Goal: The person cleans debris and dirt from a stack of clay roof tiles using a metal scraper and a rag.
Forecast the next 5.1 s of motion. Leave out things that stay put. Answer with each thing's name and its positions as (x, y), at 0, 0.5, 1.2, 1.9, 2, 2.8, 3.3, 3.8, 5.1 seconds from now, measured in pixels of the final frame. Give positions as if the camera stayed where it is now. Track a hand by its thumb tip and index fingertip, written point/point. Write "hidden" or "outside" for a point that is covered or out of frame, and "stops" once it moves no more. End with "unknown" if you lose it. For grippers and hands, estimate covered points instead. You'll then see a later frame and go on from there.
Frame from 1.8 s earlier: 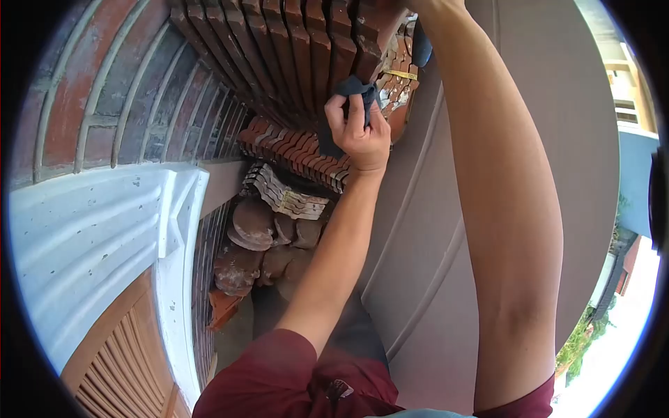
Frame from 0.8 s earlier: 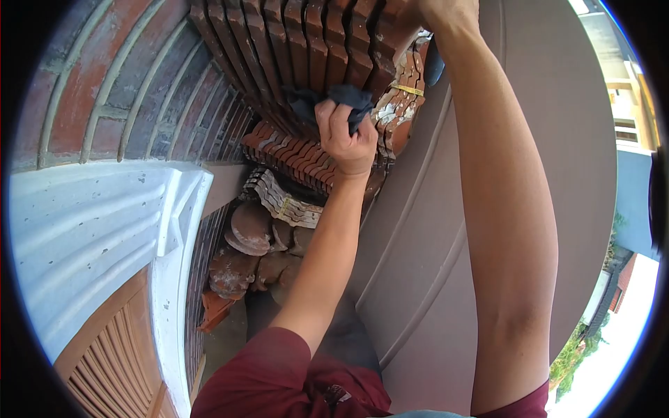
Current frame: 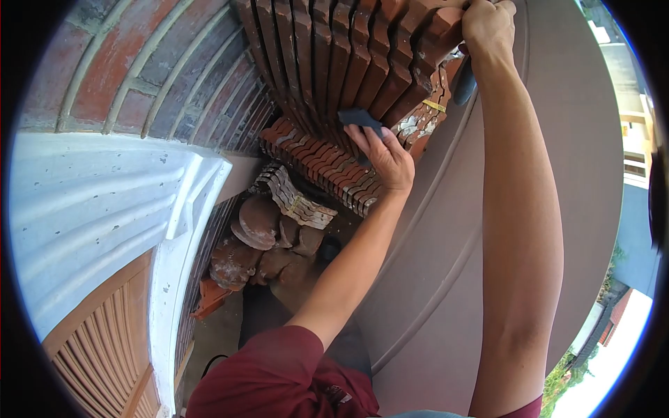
dark grey rag: (360, 125) (379, 147) (330, 240) (250, 50) (256, 45) (266, 74) (268, 76) (266, 70) (267, 70)
metal scraper with blue handle: (466, 73) (467, 75) (472, 75) (327, 184) (313, 173) (310, 118) (314, 120) (310, 139) (326, 132)
left hand: (386, 128)/(362, 114) (363, 133)/(357, 132) (315, 226)/(321, 217) (299, 71)/(241, 42) (301, 72)/(250, 40) (302, 71)/(267, 38) (300, 69)/(259, 37) (300, 68)/(257, 38) (298, 67)/(251, 37)
right hand: (487, 2)/outside (486, 1)/(491, 0) outside (317, 178)/(324, 189) (304, 169)/(314, 176) (306, 115)/(313, 118) (309, 118)/(314, 121) (304, 137)/(308, 141) (322, 123)/(324, 129)

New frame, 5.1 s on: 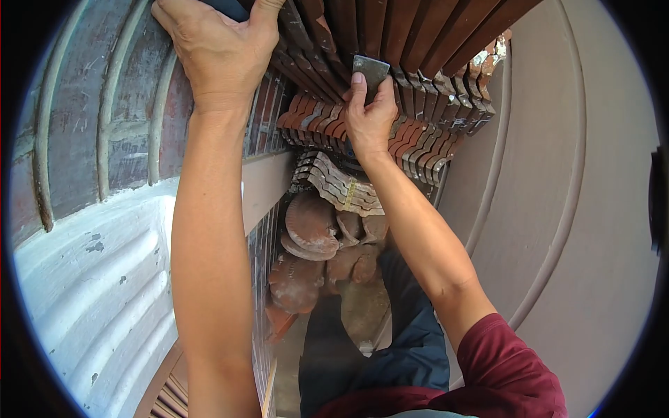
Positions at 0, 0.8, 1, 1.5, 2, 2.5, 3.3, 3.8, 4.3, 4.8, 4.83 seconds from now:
dark grey rag: (228, 8) (230, 10) (230, 11) (267, 86) (351, 86) (387, 162) (349, 139) (348, 125) (356, 143) (377, 149) (381, 151)
metal scraper with blue handle: (368, 86) (375, 91) (363, 77) hidden hidden (430, 148) (367, 91) (363, 85) (373, 106) (379, 91) (380, 89)
left hand: outside outside outside (251, 84)/(255, 74) (379, 64)/(377, 57) (381, 163)/(384, 156) (357, 154)/(340, 124) (348, 140)/(341, 108) (365, 161)/(351, 134) (398, 156)/(381, 121) (401, 157)/(383, 121)

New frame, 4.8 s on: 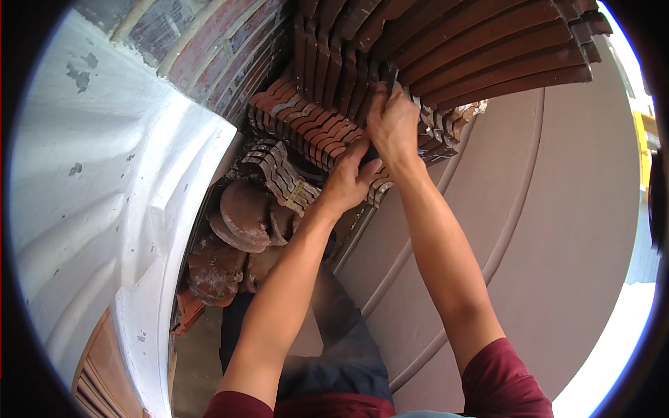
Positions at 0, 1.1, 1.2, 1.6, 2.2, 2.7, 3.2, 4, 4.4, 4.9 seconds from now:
dark grey rag: (362, 153) (322, 247) (318, 247) (301, 254) (371, 66) (357, 61) (382, 91) (406, 124) (367, 283) (333, 373)
metal scraper with blue handle: (386, 99) (375, 112) (366, 115) (353, 106) (384, 258) (386, 280) (387, 289) (395, 306) (408, 340) (418, 404)
left hand: (378, 163)/(373, 127) (334, 257)/(321, 238) (324, 256)/(312, 237) (305, 261)/(297, 244) (370, 61)/(356, 55) (355, 42)/(348, 46) (390, 92)/(375, 88) (418, 139)/(415, 126) (357, 262)/(362, 252) (327, 375)/(331, 350)
right hand: (379, 89)/(380, 93) (355, 80)/(367, 99) (351, 76)/(354, 102) (345, 59)/(340, 87) (380, 225)/(374, 244) (378, 259)/(379, 273) (378, 280)/(380, 289) (387, 298)/(389, 308) (408, 322)/(396, 331) outside/(397, 394)

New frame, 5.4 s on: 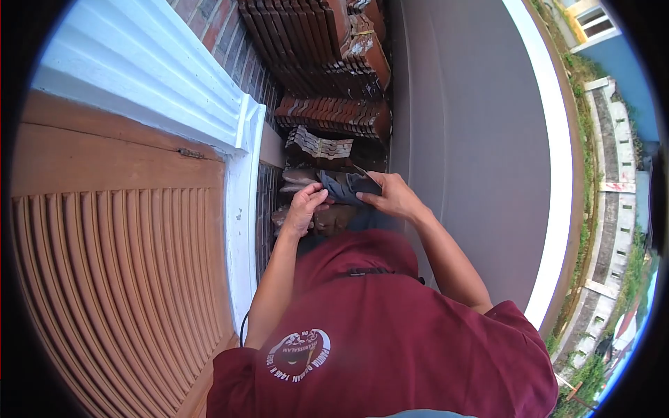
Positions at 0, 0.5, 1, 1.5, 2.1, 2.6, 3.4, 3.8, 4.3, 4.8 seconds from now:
dark grey rag: (343, 188) (358, 232) (439, 199) (411, 258) (452, 254) (476, 221) (446, 227) (414, 293) (419, 301) (422, 307)
metal scraper with blue handle: (371, 184) (394, 234) (473, 218) (441, 274) (491, 282) (531, 231) (467, 232) (435, 300) (428, 323) (429, 328)
left hand: (325, 191)/(329, 188) (321, 226)/(326, 225) (308, 261)/(299, 262) (304, 279)/(303, 278) (303, 278)/(288, 281) (300, 267)/(294, 275) (313, 331)/(312, 320) (289, 353)/(290, 344) (289, 346)/(287, 341) (298, 348)/(296, 343)
right hand: (361, 197)/(362, 188) (384, 241)/(388, 236) (450, 208)/(454, 204) (421, 264)/(427, 260) (466, 271)/(473, 261) (498, 235)/(500, 220) (458, 241)/(471, 233) (431, 312)/(434, 297) (406, 337)/(418, 312) (408, 339)/(425, 325)

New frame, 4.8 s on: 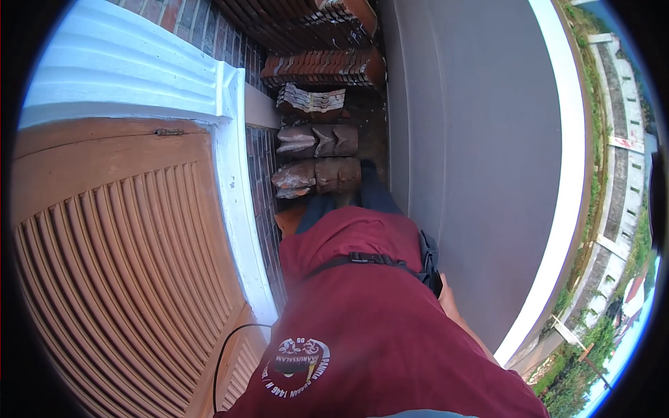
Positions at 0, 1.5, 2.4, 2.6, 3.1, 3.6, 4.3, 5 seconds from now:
dark grey rag: (429, 261) (402, 189) (377, 169) (368, 159) (384, 134) (399, 105) (398, 56) (394, 68)
metal scraper with blue handle: (437, 284) (417, 206) (390, 172) (384, 165) (404, 137) (409, 119) (416, 69) (411, 82)
left hand: (301, 313)/(299, 308) (355, 262)/(361, 260) (352, 246)/(357, 247) (350, 254)/(355, 248) (334, 241)/(333, 235) (304, 128)/(295, 114) (248, 72)/(250, 58) (249, 72)/(249, 61)
right hand: (415, 297)/(433, 280) (399, 210)/(403, 194) (373, 187)/(380, 174) (364, 179)/(372, 164) (384, 147)/(392, 137) (389, 105)/(394, 105) (398, 59)/(399, 61) (393, 71)/(394, 74)

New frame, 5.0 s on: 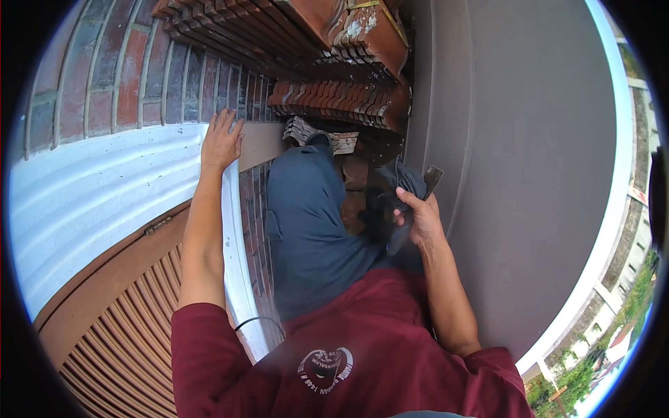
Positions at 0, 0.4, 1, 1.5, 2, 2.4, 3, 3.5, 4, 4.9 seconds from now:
dark grey rag: (402, 182) (404, 169) (425, 175) (406, 170) (380, 135) (368, 109) (374, 71) (365, 48) (359, 51) hidden
metal scraper with blue handle: (416, 208) (416, 196) (434, 201) (419, 193) (393, 155) (388, 127) (402, 113) (382, 84) (377, 52) (368, 51)
left hand: (240, 135)/(240, 119) (241, 135)/(241, 120) (315, 233)/(294, 245) (288, 193)/(283, 203) (291, 122)/(305, 116) (326, 85)/(328, 82) (376, 50)/(371, 52) (362, 32)/(356, 34) (366, 34)/(366, 41) (369, 31)/(370, 38)
right hand: (399, 190)/(401, 187) (399, 171)/(402, 170) (420, 179)/(421, 175) (404, 175)/(411, 170) (377, 140)/(387, 136) (369, 114)/(380, 107) (408, 88)/(395, 86) (385, 67)/(381, 69) (377, 33)/(376, 35) (371, 33)/(375, 37)

